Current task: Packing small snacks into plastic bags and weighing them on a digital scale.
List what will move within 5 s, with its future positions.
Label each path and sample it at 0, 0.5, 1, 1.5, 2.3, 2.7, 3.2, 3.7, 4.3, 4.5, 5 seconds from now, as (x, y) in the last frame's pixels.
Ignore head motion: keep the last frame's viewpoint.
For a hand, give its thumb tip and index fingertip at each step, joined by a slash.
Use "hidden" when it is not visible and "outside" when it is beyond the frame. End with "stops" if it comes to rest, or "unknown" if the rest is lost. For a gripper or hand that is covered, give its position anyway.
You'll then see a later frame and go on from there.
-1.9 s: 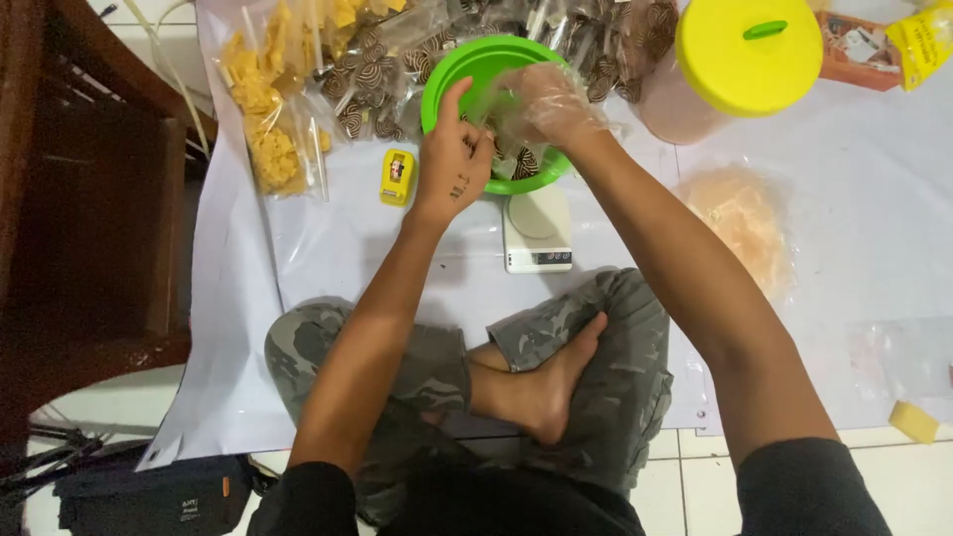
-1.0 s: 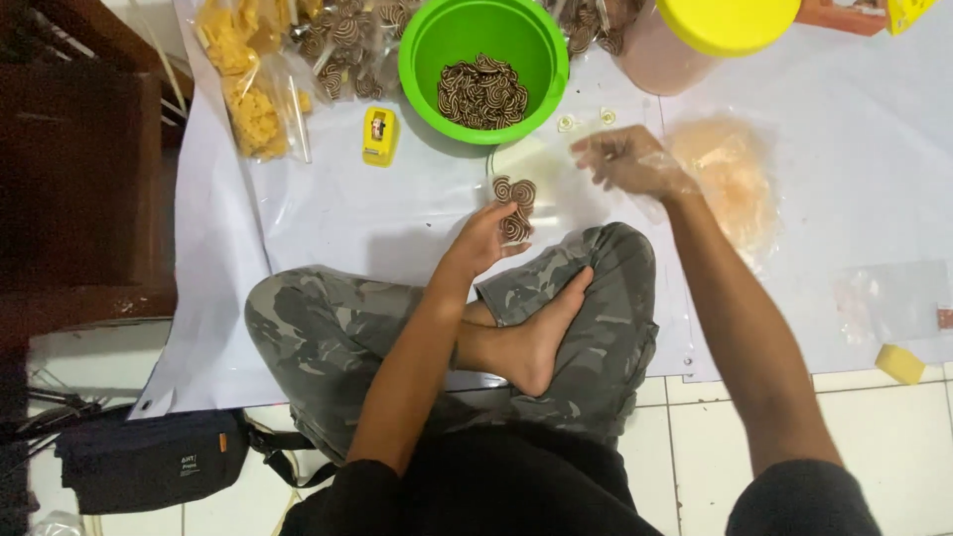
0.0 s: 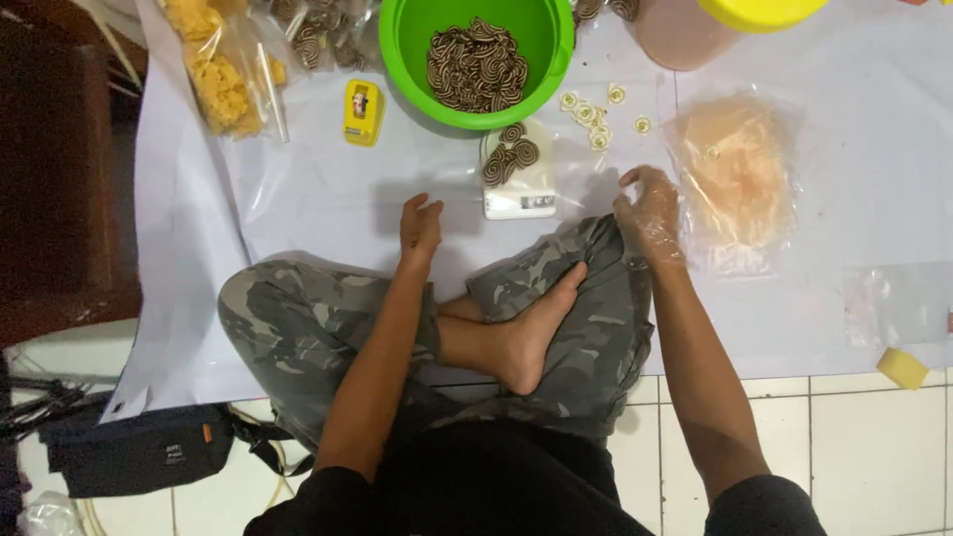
clear plastic bag of spiral snacks: (514, 164) (514, 164) (487, 204) (362, 152) (384, 153) (390, 155) (402, 164) (383, 168) (364, 168) (357, 162) (358, 163)
small handful of brown spiral snacks: hidden hidden hidden hidden (395, 68) (390, 52) (385, 103) hidden hidden hidden hidden
left hand: (438, 202)/(423, 198) (446, 212)/(432, 205) (461, 178)/(488, 194) (327, 144)/(346, 145) (344, 147)/(358, 137) (354, 152)/(375, 140) (375, 155)/(393, 150) (343, 157)/(370, 146) (328, 165)/(347, 159) stops
right hand: (623, 199)/(621, 186) (599, 156)/(596, 147) (483, 151)/(465, 146) (489, 75)/(474, 46) (405, 73)/(401, 66) (396, 58)/(393, 57) (394, 105)/(391, 99) (443, 20)/(435, 22) (477, 107)/(489, 101) (486, 97)/(483, 75) (411, 88)/(417, 79)

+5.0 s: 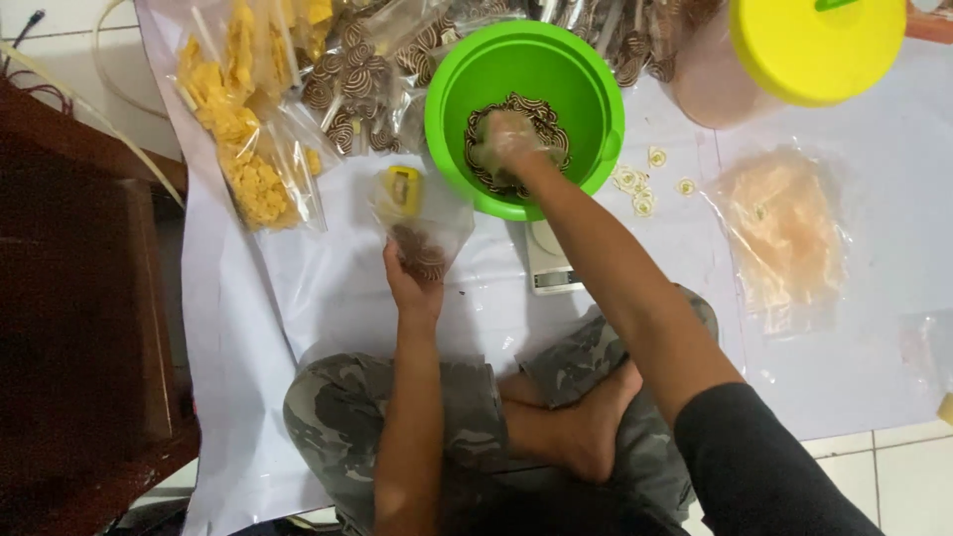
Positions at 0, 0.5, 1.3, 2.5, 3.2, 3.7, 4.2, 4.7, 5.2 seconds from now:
clear plastic bag of spiral snacks: (424, 235) (436, 239) (505, 273) (592, 258) (558, 220) (558, 220) (558, 220) (558, 220) (576, 227)
single brown spiral snack: hidden hidden hidden hidden hidden (549, 288) (562, 303) (551, 296) (575, 261)
left hand: (392, 243)/(409, 232) (397, 237)/(412, 226) (475, 289)/(498, 275) (554, 263)/(556, 266) (501, 268)/(502, 266) (537, 291)/(527, 286) (563, 320)/(545, 311) (556, 296)/(550, 308) (579, 276)/(562, 269)
right hand: (480, 157)/(482, 143) (492, 139)/(494, 145) (533, 317)/(542, 293) (689, 315)/(670, 303) (633, 316)/(640, 268) (606, 320)/(615, 275) (589, 290)/(603, 266) (596, 285)/(598, 279) (627, 263)/(626, 274)

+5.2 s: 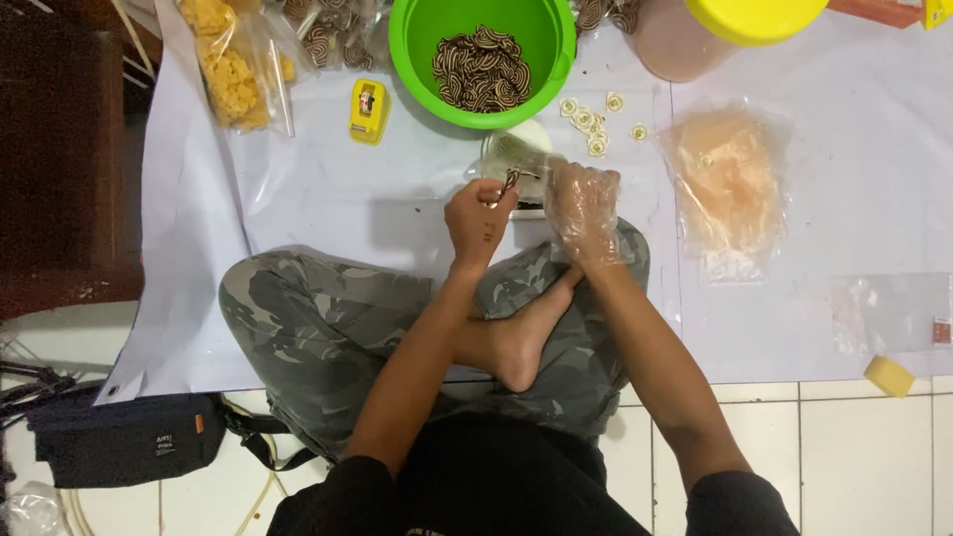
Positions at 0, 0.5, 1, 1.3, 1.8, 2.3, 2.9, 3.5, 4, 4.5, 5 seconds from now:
clear plastic bag of spiral snacks: (518, 155) (522, 156) (531, 148) (523, 157) (524, 161) (524, 161) (580, 250) (483, 257) (536, 305) (519, 301) (499, 299)
left hand: (512, 192)/(499, 188) (512, 165)/(468, 130) (495, 157)/(509, 143) (502, 208)/(506, 185) (491, 237)/(478, 178) (480, 250)/(461, 202) (461, 235)/(472, 225) (489, 274)/(463, 220) (453, 321)/(442, 241) (454, 289)/(466, 283) (494, 308)/(490, 295)
right hand: (553, 177)/(551, 187) (556, 142)/(546, 138) (574, 131)/(577, 149) (553, 205)/(555, 181) (551, 229)/(563, 176) (552, 224)/(561, 175) (572, 202)/(569, 196) (631, 305)/(647, 206) (596, 276)/(584, 275) (610, 285)/(588, 278) (514, 307)/(547, 281)

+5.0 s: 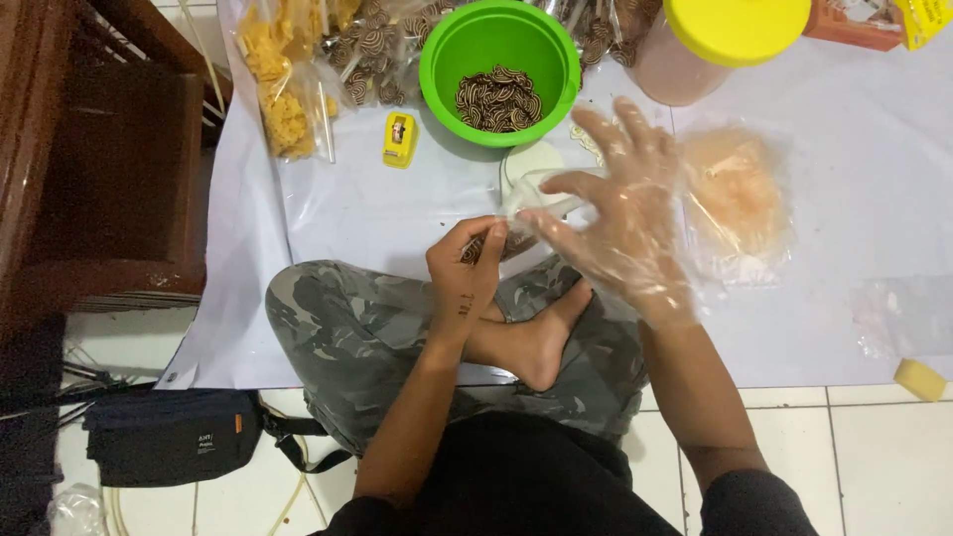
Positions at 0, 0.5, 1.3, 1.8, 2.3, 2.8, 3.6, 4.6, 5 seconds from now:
clear plastic bag of spiral snacks: (509, 231) (530, 234) (514, 226) (520, 220) (521, 216) (521, 223) (522, 220) (528, 229) (520, 224)
left hand: (504, 231)/(501, 222) (486, 230)/(495, 230) (465, 211)/(478, 208) (474, 199)/(482, 182) (461, 198)/(492, 210) (467, 197)/(480, 186) (468, 198)/(472, 179) (469, 199)/(478, 194) (470, 218)/(482, 199)
right hand: (520, 205)/(548, 192) (635, 145)/(633, 112) (557, 203)/(552, 184) (575, 188)/(568, 169) (624, 184)/(571, 192) (574, 191)/(566, 181) (572, 188)/(567, 177) (579, 178)/(573, 171) (579, 200)/(574, 190)

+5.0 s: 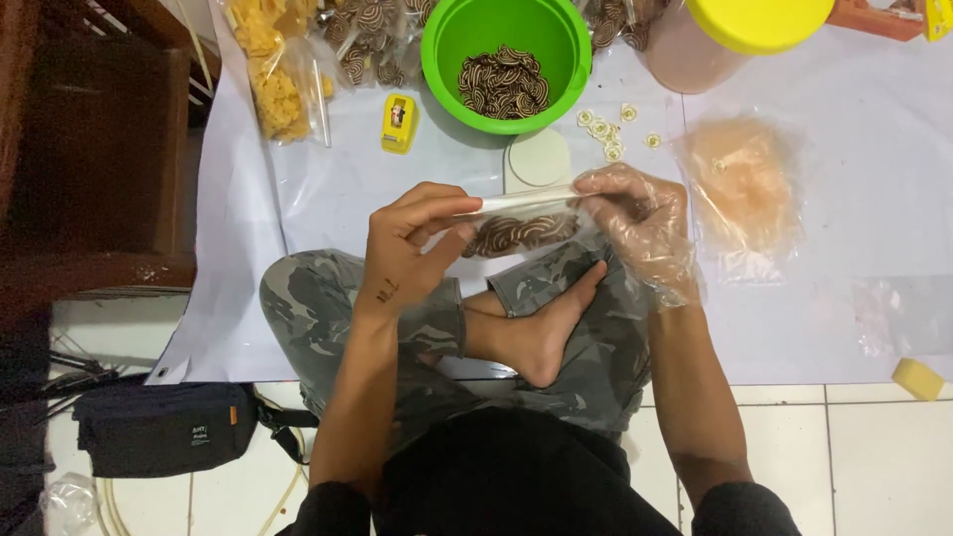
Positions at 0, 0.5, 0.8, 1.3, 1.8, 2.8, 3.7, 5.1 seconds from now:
clear plastic bag of spiral snacks: (523, 225) (527, 235) (527, 223) (521, 225) (525, 221) (505, 251) (513, 255) (531, 198)
left hand: (471, 219)/(483, 200) (472, 204)/(487, 194) (478, 228)/(487, 205) (465, 204)/(474, 198) (474, 213)/(481, 196) (483, 221)/(480, 226) (486, 228)/(498, 233) (368, 188)/(371, 173)
right hand: (584, 201)/(580, 190) (583, 184)/(577, 174) (589, 201)/(582, 191) (582, 186)/(577, 174) (576, 200)/(581, 183) (523, 248)/(511, 244) (554, 273)/(549, 250) (568, 201)/(560, 196)

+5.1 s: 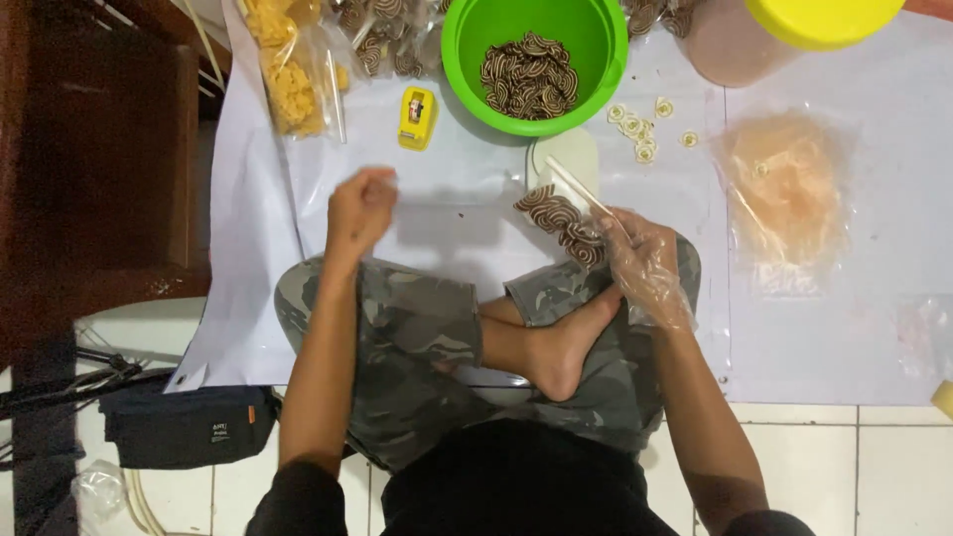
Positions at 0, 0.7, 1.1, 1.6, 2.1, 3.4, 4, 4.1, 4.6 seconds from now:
clear plastic bag of spiral snacks: (563, 217) (536, 229) (534, 234) (538, 251) (535, 258) (543, 265) (541, 295) (542, 301) (546, 304)
small yellow tape dispenser: (415, 118) (415, 118) (420, 118) (421, 117) (419, 124) (418, 160) stops
left hand: (389, 196)/(393, 179) (411, 134)/(412, 145) (415, 129)/(413, 137) (417, 142)/(415, 149) (413, 148)/(406, 166) (526, 253)/(535, 260) (536, 278)/(540, 295) (538, 279)/(543, 295) (543, 284)/(547, 304)
right hand: (604, 223)/(595, 215) (571, 233)/(557, 228) (567, 240)/(554, 233) (571, 252)/(558, 246) (570, 261)/(558, 254) (575, 272)/(556, 253) (573, 308)/(555, 283) (567, 313)/(565, 262) (585, 323)/(559, 297)

